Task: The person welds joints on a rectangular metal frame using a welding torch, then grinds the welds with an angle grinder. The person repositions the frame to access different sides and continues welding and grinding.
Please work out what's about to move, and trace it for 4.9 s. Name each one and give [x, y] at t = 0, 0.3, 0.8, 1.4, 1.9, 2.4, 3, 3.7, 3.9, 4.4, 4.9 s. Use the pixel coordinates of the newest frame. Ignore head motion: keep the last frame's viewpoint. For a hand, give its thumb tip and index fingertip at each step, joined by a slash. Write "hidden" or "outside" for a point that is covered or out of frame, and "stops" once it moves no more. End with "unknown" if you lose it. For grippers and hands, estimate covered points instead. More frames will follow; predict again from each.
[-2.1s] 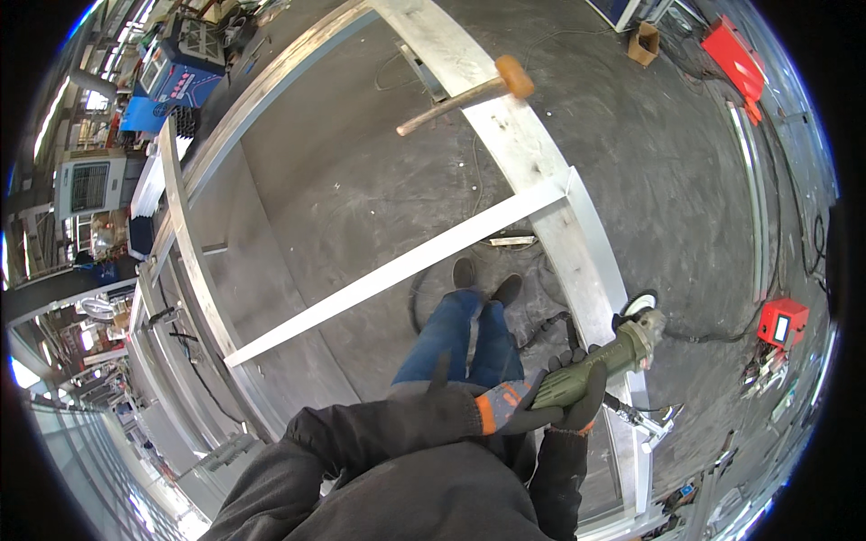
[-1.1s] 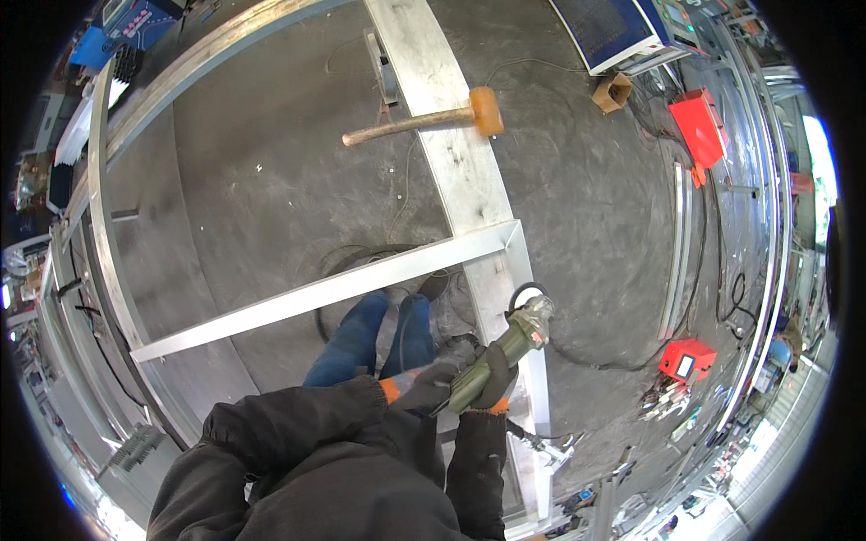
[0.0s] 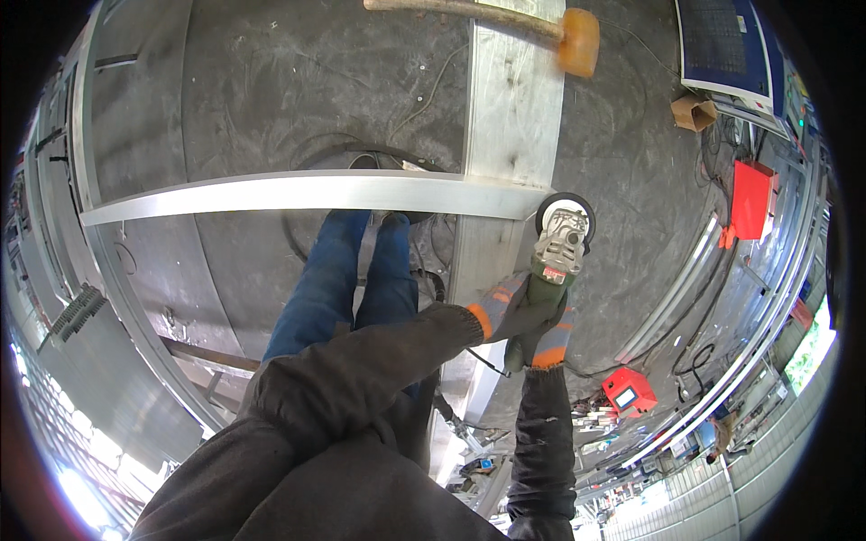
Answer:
green angle grinder: [551, 277] [548, 277] [495, 302] [490, 280] [497, 268] [537, 287] [550, 286] [555, 262] stops
left hand: [550, 314]/[555, 300] [548, 310]/[553, 296] [501, 333]/[496, 319] [509, 310]/[499, 303] [511, 302]/[499, 304] [543, 325]/[539, 313] [556, 321]/[548, 299] [566, 294]/[565, 272] [567, 293]/[567, 276] stops
right hand: [518, 303]/[542, 283] [517, 301]/[541, 280] [463, 319]/[466, 312] [453, 292]/[468, 281] [446, 288]/[468, 274] [502, 301]/[517, 289] [510, 298]/[534, 295] [532, 286]/[552, 258] stops

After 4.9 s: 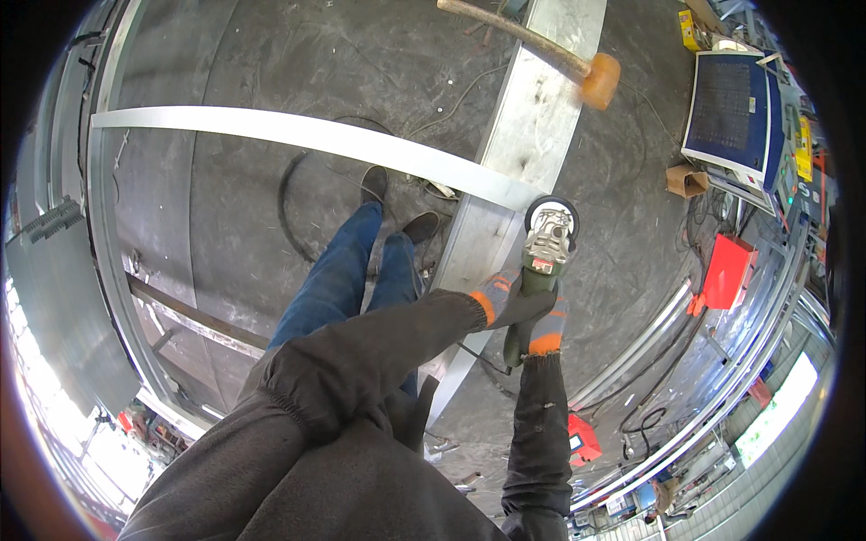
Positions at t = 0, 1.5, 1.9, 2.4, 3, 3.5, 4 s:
green angle grinder: [540, 273] [558, 263] [554, 268] [549, 265] [563, 261] [560, 267] [507, 297]
left hand: [551, 299]/[549, 289] [563, 294]/[558, 281] [559, 297]/[553, 281] [567, 295]/[560, 279] [565, 290]/[557, 274] [565, 299]/[556, 293] [513, 330]/[511, 332]
right hand: [515, 291]/[534, 275] [530, 281]/[546, 264] [527, 284]/[545, 267] [528, 281]/[542, 265] [530, 279]/[545, 264] [533, 288]/[538, 275] [484, 319]/[486, 304]

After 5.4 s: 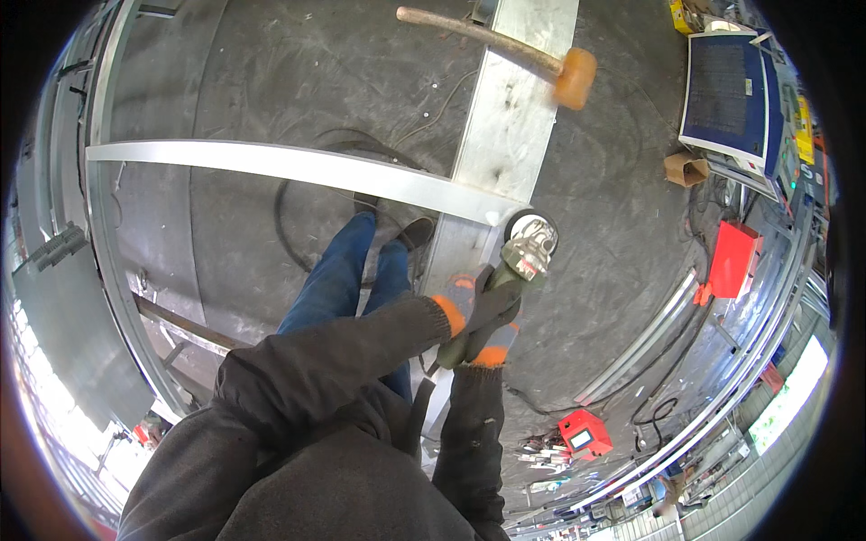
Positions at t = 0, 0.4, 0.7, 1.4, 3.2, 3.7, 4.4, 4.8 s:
green angle grinder: [511, 273] [512, 275] [517, 277] [530, 283] [502, 284] [448, 283] [473, 283] [490, 284]
left hand: [516, 293]/[499, 291] [512, 295]/[506, 287] [518, 305]/[502, 292] [532, 316]/[523, 294] [510, 313]/[509, 319] [459, 306]/[458, 305] [469, 311]/[467, 309] [491, 299]/[475, 285]
right hand: [484, 292]/[490, 286] [488, 292]/[494, 284] [490, 293]/[494, 287] [513, 297]/[516, 286] [475, 309]/[482, 298] [434, 297]/[444, 284] [432, 286]/[451, 290] [465, 289]/[467, 285]

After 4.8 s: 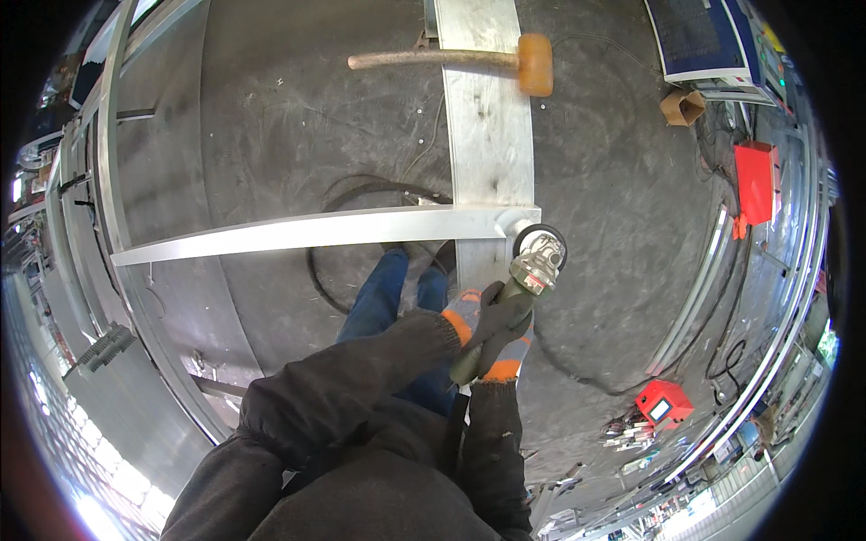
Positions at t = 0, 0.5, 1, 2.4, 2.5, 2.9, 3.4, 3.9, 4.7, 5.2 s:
green angle grinder: [521, 291] [533, 274] [471, 295] [487, 288] [471, 304] [369, 327] [152, 330] [123, 277] [128, 231] [128, 230]
left hand: [523, 307]/[507, 296] [538, 290]/[525, 287] [482, 313]/[473, 305] [490, 304]/[484, 292] [464, 326]/[453, 307] [377, 396]/[373, 348] [180, 391]/[198, 365] [129, 311]/[147, 289] [113, 242]/[125, 236] [111, 243]/[122, 234]
right hand: [499, 301]/[502, 297] [513, 292]/[512, 287] [463, 310]/[465, 296] [466, 284]/[473, 280] [455, 308]/[455, 301] [351, 348]/[352, 332] [159, 328]/[169, 318] [130, 284]/[135, 271] [135, 231]/[138, 217] [138, 229]/[139, 213]

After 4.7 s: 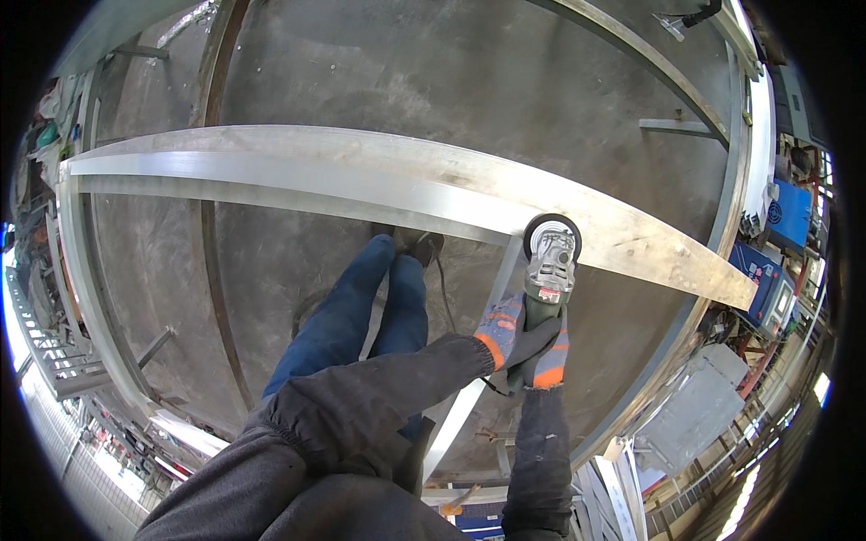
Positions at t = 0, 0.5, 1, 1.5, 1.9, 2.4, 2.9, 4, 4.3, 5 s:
green angle grinder: [544, 299] [545, 300] [553, 293] [553, 296] [560, 288] [559, 286] [549, 290] [545, 316] [525, 302] [551, 287]
left hand: [556, 325]/[544, 306] [560, 325]/[550, 309] [561, 323]/[552, 303] [564, 322]/[550, 303] [567, 319]/[554, 299] [567, 316]/[555, 290] [568, 317]/[558, 296] [558, 341]/[549, 322] [539, 338]/[528, 329] [563, 316]/[551, 293]
right hand: [529, 321]/[543, 300] [526, 321]/[546, 297] [531, 314]/[550, 290] [528, 319]/[555, 293] [530, 314]/[557, 290] [538, 310]/[555, 285] [529, 316]/[554, 287] [526, 336]/[533, 318] [498, 332]/[507, 310] [533, 308]/[544, 289]

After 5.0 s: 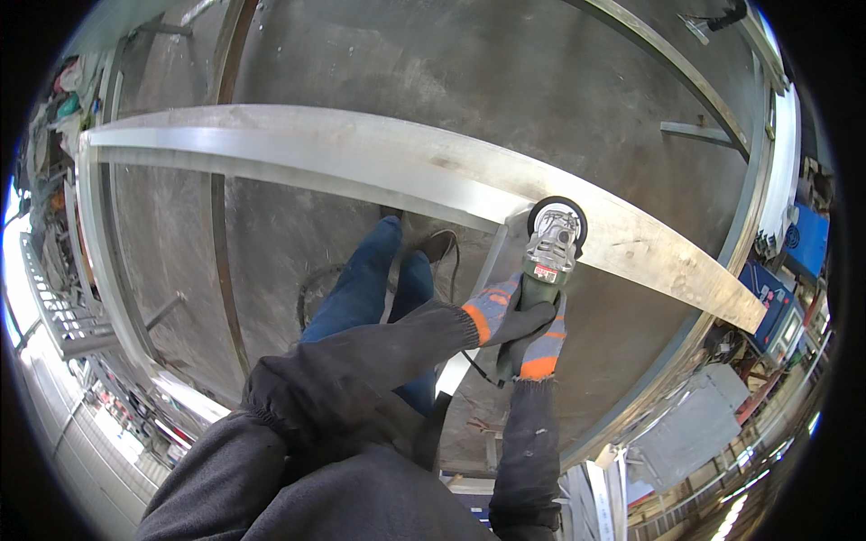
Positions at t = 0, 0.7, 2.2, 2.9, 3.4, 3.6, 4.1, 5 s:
green angle grinder: [543, 280] [546, 285] [558, 278] [484, 305] [506, 282] [504, 289] [553, 277] [551, 282]
left hand: [548, 311]/[542, 287] [548, 320]/[541, 292] [557, 311]/[549, 288] [499, 342]/[487, 322] [526, 316]/[510, 301] [523, 318]/[507, 304] [555, 312]/[544, 281] [555, 315]/[547, 283]
right hand: [522, 299]/[537, 282] [519, 314]/[550, 290] [525, 308]/[549, 287] [461, 322]/[477, 296] [468, 311]/[483, 287] [469, 308]/[487, 284] [529, 296]/[550, 279] [529, 303]/[554, 285]

